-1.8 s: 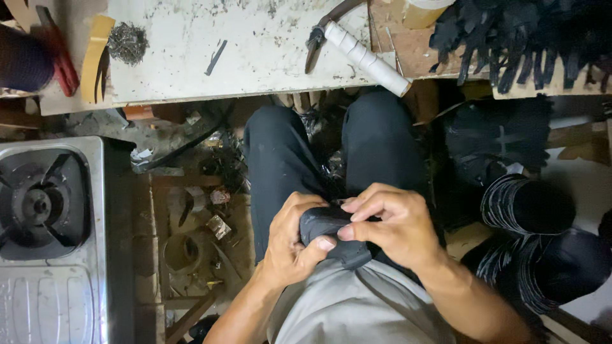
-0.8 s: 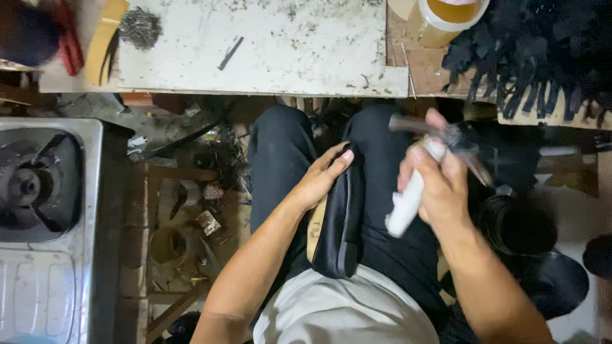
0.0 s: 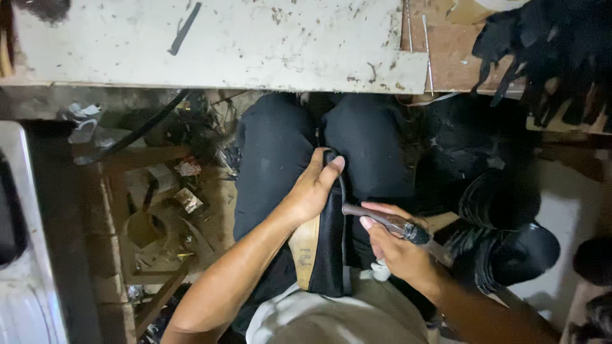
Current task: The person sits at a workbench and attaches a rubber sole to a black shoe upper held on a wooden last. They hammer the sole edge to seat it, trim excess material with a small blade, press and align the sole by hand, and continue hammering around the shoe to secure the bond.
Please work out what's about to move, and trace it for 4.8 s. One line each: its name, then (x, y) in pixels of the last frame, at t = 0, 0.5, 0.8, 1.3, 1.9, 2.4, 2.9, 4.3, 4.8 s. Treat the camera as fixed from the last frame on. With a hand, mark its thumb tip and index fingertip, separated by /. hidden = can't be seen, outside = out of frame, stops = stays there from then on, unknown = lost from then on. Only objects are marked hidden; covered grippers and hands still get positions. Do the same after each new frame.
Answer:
black shoe on wooden last: (323, 234) (331, 229) (332, 227) (334, 231) (346, 212) (351, 212) (377, 289) (332, 190) (337, 202)
hammer with white wrapped handle: (394, 239) (398, 218) (401, 216) (412, 190) (413, 187) (427, 199) (483, 295) (383, 304) (404, 262)
left hand: (337, 160)/(332, 155) (356, 172)/(338, 157) (370, 210)/(337, 157) (367, 207)/(340, 166) (372, 217)/(345, 176) (375, 228)/(361, 165) (379, 312)/(394, 266) (323, 187)/(338, 178) (329, 205)/(340, 191)
right hand: (369, 225)/(365, 210) (385, 210)/(375, 198) (386, 208)/(380, 201) (382, 197)/(375, 194) (387, 192)/(382, 189) (404, 206)/(390, 186) (434, 297)/(418, 271) (366, 286)/(363, 265) (381, 258)/(381, 241)

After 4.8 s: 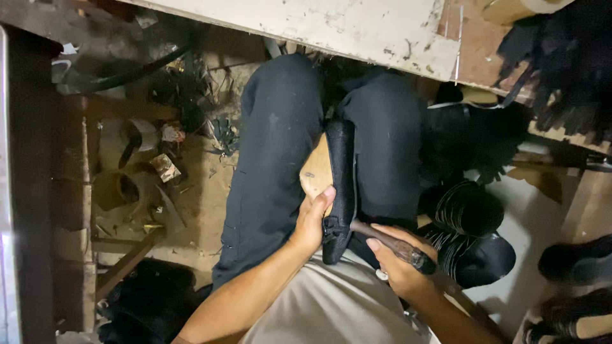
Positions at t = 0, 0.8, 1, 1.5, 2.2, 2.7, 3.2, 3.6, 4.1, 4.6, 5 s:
black shoe on wooden last: (335, 188) (334, 194) (335, 196) (333, 206) (335, 197) (337, 198) (348, 169) (331, 250) (332, 278) (328, 194) (329, 186)
hammer with white wrapped handle: (397, 250) (392, 214) (395, 201) (407, 218) (413, 210) (418, 197) (422, 194) (413, 266) (404, 276) (373, 271) (399, 261)
left hand: (329, 190)/(338, 179) (328, 203)/(336, 183) (331, 204)/(336, 190) (345, 161)/(342, 139) (349, 169)/(344, 147) (352, 180)/(346, 155) (341, 194)/(349, 141) (326, 285)/(341, 237) (325, 310)/(337, 266) (302, 209)/(321, 199) (323, 216)/(322, 191)
right hand: (371, 246)/(373, 230) (376, 196)/(377, 218) (385, 174)/(391, 192) (389, 202)/(379, 192) (391, 196)/(379, 188) (396, 188)/(386, 187) (400, 191)/(383, 179) (388, 267)/(375, 239) (366, 287)/(373, 227) (368, 274)/(366, 249) (379, 255)/(371, 237)

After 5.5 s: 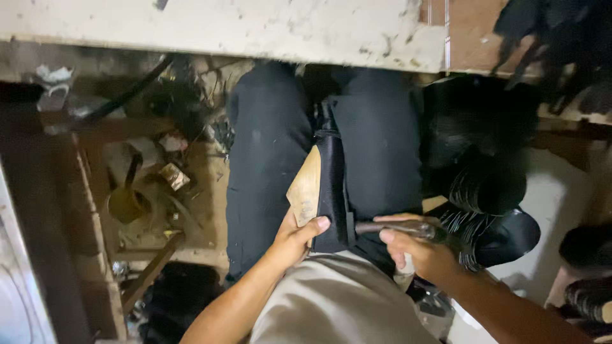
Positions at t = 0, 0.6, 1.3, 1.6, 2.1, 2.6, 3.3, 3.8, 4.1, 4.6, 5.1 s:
black shoe on wooden last: (325, 186) (328, 193) (329, 194) (327, 184) (328, 125) (326, 127) (328, 133) (346, 140) (344, 130) (345, 142) (345, 148)
hammer with white wrapped handle: (406, 237) (399, 225) (395, 192) (393, 202) (483, 325) (506, 330) (457, 236) (415, 153) (430, 191) (435, 166) (545, 214)
left hand: (322, 222)/(322, 193) (325, 234)/(328, 204) (321, 237)/(324, 191) (280, 211)/(266, 161) (268, 127)/(260, 101) (268, 128)/(261, 102) (271, 141)/(264, 116) (318, 168)/(321, 102) (321, 130)/(339, 86) (321, 144)/(338, 103) (318, 148)/(334, 108)
right hand: (379, 235)/(370, 225) (369, 221)/(366, 224) (382, 164)/(382, 175) (371, 232)/(385, 198) (386, 253)/(385, 238) (384, 262)/(378, 230) (425, 252)/(419, 223) (398, 199)/(406, 168) (415, 220)/(419, 202) (415, 202)/(426, 186) (484, 214)/(485, 188)

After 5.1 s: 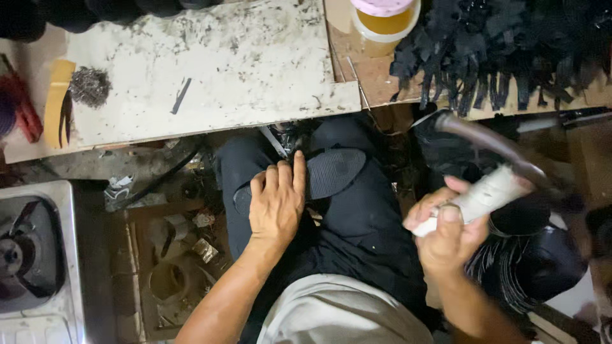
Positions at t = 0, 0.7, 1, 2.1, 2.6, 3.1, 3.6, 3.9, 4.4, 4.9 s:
black shoe on wooden last: (314, 178) (312, 160) (311, 159) (284, 156) (289, 154) (305, 165) (282, 168) (287, 166) (281, 215) (297, 202)
hammer with white wrapped handle: (488, 191) (368, 212) (391, 239) (335, 190) (296, 198) (291, 193) (330, 127) (284, 47) (288, 56) (288, 56)
left hand: (293, 182)/(296, 149) (302, 193)/(295, 136) (307, 190)/(295, 132) (268, 186)/(235, 148) (272, 192)/(242, 154) (282, 206)/(251, 176) (274, 200)/(236, 162) (266, 190)/(249, 166) (264, 209)/(249, 169) (281, 178)/(271, 152)
right hand: (436, 203)/(435, 184) (372, 232)/(379, 217) (365, 234)/(375, 209) (335, 211)/(338, 197) (325, 222)/(320, 210) (305, 224)/(312, 212) (327, 158)/(339, 149) (306, 76)/(298, 40) (287, 145)/(283, 127) (293, 165)/(292, 152)

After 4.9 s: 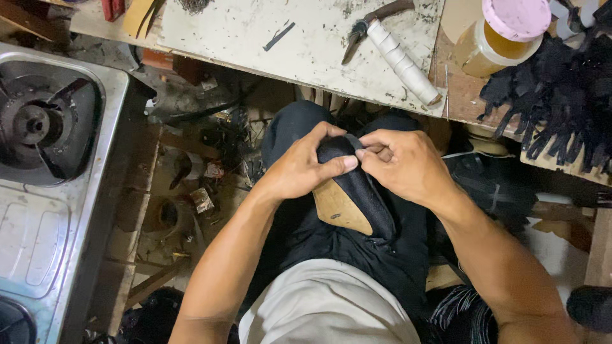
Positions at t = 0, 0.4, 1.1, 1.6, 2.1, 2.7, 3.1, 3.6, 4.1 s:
thin metal stick: (447, 91) (447, 91) (447, 91) (447, 91) (445, 91) (456, 91) (475, 102) (486, 109) (525, 62)
left hand: (352, 164)/(343, 136) (353, 160)/(355, 142) (359, 154)/(355, 138) (350, 156)/(348, 141) (345, 156)/(342, 143) (345, 155)/(343, 142) (342, 157)/(342, 144) (331, 150)/(340, 145) (330, 152)/(339, 146)
right hand: (362, 156)/(363, 144) (372, 184)/(368, 151) (376, 165)/(375, 148) (462, 104)/(465, 89) (452, 113)/(458, 99) (465, 122)/(471, 104) (470, 111)/(478, 99) (496, 118)/(500, 97) (543, 63)/(541, 57)

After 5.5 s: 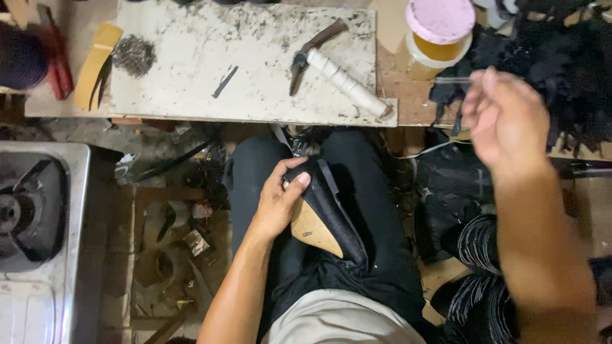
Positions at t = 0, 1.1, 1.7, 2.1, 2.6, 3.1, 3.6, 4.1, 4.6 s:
thin metal stick: (459, 80) (341, 196) (344, 207) (340, 202) (446, 144) (457, 48) (476, 56) (374, 182) (342, 196)
right hand: (484, 78)/(474, 83) (341, 202)/(341, 193) (353, 220)/(352, 212) (350, 217)/(348, 207) (434, 138)/(435, 129) (465, 54)/(464, 51) (488, 54)/(486, 56) (391, 186)/(383, 180) (353, 211)/(353, 200)

